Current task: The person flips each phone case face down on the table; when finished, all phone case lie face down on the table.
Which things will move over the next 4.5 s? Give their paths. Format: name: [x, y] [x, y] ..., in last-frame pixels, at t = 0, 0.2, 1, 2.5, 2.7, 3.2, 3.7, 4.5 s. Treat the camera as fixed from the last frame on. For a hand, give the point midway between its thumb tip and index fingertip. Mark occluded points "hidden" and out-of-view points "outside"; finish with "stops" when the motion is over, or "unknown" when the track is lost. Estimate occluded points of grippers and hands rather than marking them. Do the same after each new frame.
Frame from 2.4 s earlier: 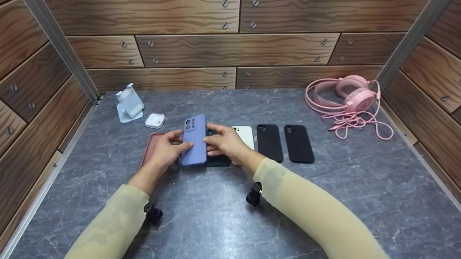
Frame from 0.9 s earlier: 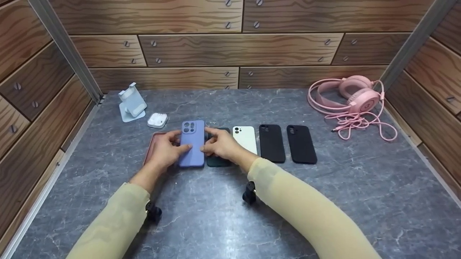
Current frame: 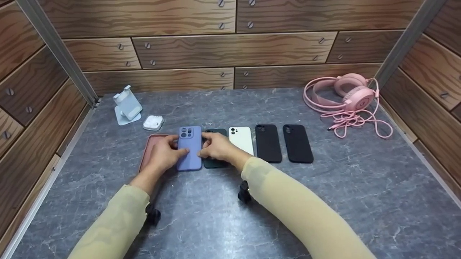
left hand: [191, 146] [190, 146] [190, 146] [156, 142] [155, 144] [158, 149] stops
right hand: [207, 147] [208, 148] [207, 148] [181, 145] [176, 145] [172, 151] [171, 158] [171, 159]

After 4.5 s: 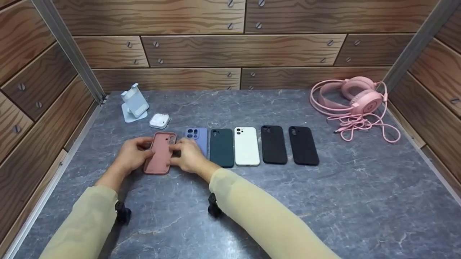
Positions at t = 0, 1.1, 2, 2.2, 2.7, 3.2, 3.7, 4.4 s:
dusty pink phone case: [160, 153] [162, 149] [169, 150] [169, 150] [170, 150] [172, 150] [174, 150] [174, 146]
left hand: [163, 147] [167, 139] [179, 143] stops
right hand: [177, 157] [182, 143] [182, 137] [183, 138] [183, 137] [182, 139] [184, 140] [187, 138]

